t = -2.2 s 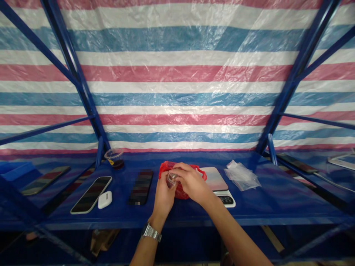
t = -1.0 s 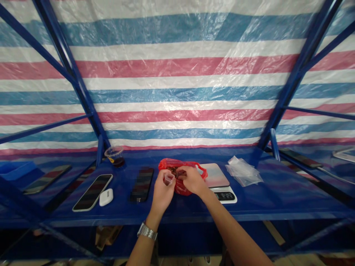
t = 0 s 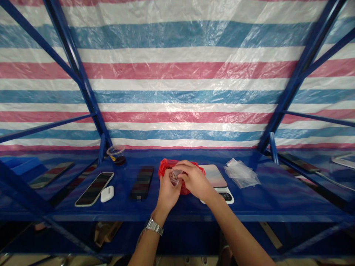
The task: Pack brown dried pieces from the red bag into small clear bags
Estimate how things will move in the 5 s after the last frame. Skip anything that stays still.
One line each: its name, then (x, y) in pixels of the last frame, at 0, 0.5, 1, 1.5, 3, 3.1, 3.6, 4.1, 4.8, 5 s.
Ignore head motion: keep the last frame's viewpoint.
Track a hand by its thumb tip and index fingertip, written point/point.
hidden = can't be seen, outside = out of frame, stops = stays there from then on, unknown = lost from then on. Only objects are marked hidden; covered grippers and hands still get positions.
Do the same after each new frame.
small clear zip bag: (174, 179) (166, 179) (164, 177) (168, 175) (168, 176) (170, 175) (176, 171) (187, 173) (209, 174) (214, 176)
left hand: (180, 176)/(177, 174) (172, 179)/(169, 174) (171, 175)/(168, 169) (173, 174)/(170, 167) (174, 177)/(166, 162) (176, 176)/(170, 168) (182, 177)/(173, 166) (186, 171)/(184, 166) (193, 170)/(195, 168) (198, 183)/(200, 179)
right hand: (182, 173)/(171, 170) (182, 175)/(173, 171) (180, 175)/(174, 171) (185, 170)/(181, 164) (173, 176)/(171, 178) (177, 172)/(173, 175) (184, 163)/(183, 158) (193, 163)/(195, 155) (211, 163)/(212, 156) (218, 165)/(218, 160)

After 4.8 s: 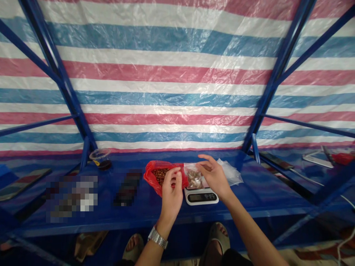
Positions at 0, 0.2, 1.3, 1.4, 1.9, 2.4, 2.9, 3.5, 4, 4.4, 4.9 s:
small clear zip bag: (194, 176) (200, 177) (199, 177) (199, 177) (200, 174) (172, 170) (168, 176) (172, 173) (200, 175) (198, 178) (198, 178)
left hand: (178, 172)/(181, 170) (184, 185)/(186, 181) (175, 184)/(182, 184) (174, 185)/(181, 185) (182, 189)/(190, 193) (174, 177)/(173, 171) (168, 180)/(171, 175) (175, 186)/(166, 169) (184, 185)/(175, 168) (177, 190)/(182, 178) (176, 184)/(181, 176)
right hand: (196, 165)/(198, 157) (204, 167)/(204, 162) (207, 161)/(206, 161) (206, 163)/(205, 163) (200, 170)/(201, 164) (173, 173)/(169, 162) (170, 178)/(162, 170) (178, 167)/(178, 166) (201, 163)/(202, 165) (207, 162)/(205, 162) (210, 161)/(208, 161)

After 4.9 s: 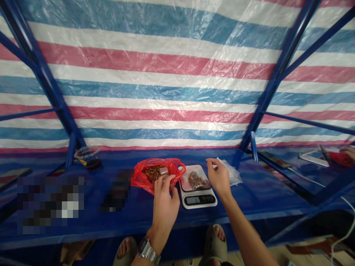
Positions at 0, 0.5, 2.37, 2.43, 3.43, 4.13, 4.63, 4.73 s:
small clear zip bag: (196, 179) (195, 179) hidden hidden (152, 180) (149, 180) (146, 179) (152, 179)
left hand: (171, 186)/(177, 177) (169, 187)/(178, 185) unknown
right hand: (209, 161)/(206, 161) (198, 167)/(199, 165) (160, 177)/(154, 172) (161, 176)/(155, 171) (161, 173)/(152, 171) (163, 171)/(159, 165) (155, 173)/(153, 172) (159, 171)/(158, 172)

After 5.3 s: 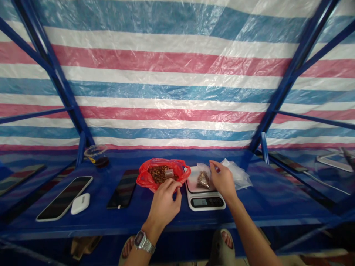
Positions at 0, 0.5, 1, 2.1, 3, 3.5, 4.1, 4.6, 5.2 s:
small clear zip bag: (203, 177) (204, 177) (204, 177) (181, 180) (180, 172) (185, 173) (197, 163) stops
left hand: (177, 188)/(183, 188) (176, 185)/(183, 185) (173, 194)/(181, 197) (181, 174)/(183, 174) (181, 168)/(181, 169) (181, 169)/(183, 172) (163, 166)/(168, 170) (163, 175)/(166, 167) (174, 175)/(180, 173)
right hand: (211, 164)/(209, 162) (221, 162)/(217, 162) (217, 163)/(212, 162) (185, 172)/(188, 163) (182, 169)/(183, 158) (187, 171)/(189, 157) (197, 151)/(196, 152) (181, 162)/(175, 159) (231, 166)/(229, 163)

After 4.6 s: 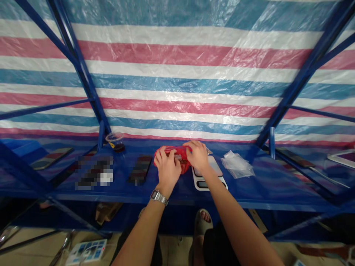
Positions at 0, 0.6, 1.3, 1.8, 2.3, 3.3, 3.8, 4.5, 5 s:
small clear zip bag: hidden (231, 162) (166, 160) (162, 159) (164, 159) (161, 159) (162, 160) (162, 162) (166, 166)
small clear scoop cup: hidden hidden (177, 158) (179, 159) (182, 163) (178, 163) (175, 162) (178, 159) (172, 163)
left hand: (174, 160)/(176, 153) (183, 160)/(189, 159) (171, 161)/(170, 161) (165, 160)/(164, 162) (169, 159)/(168, 165) (166, 156)/(168, 162) unknown
right hand: (189, 150)/(184, 147) (236, 156)/(234, 154) (181, 158)/(176, 154) (182, 162)/(177, 157) (186, 167)/(179, 163) (180, 167)/(174, 163) (177, 166)/(171, 160) (178, 161)/(172, 155) (174, 165)/(165, 161)

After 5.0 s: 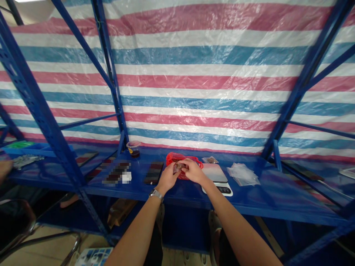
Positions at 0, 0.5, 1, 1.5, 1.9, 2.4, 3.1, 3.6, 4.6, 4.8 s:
small clear zip bag: (176, 169) (177, 167) (177, 165) (172, 167) (169, 166) (172, 166) (181, 163) (171, 166) (171, 166) (174, 166)
right hand: (184, 169)/(176, 165) (186, 167)/(176, 163) (187, 163)/(177, 158) (186, 166)/(181, 163) (183, 168)/(177, 164) (186, 164)/(180, 160) (188, 163)/(180, 158) (190, 168)/(185, 163) (186, 167)/(179, 163) (186, 164)/(180, 160)

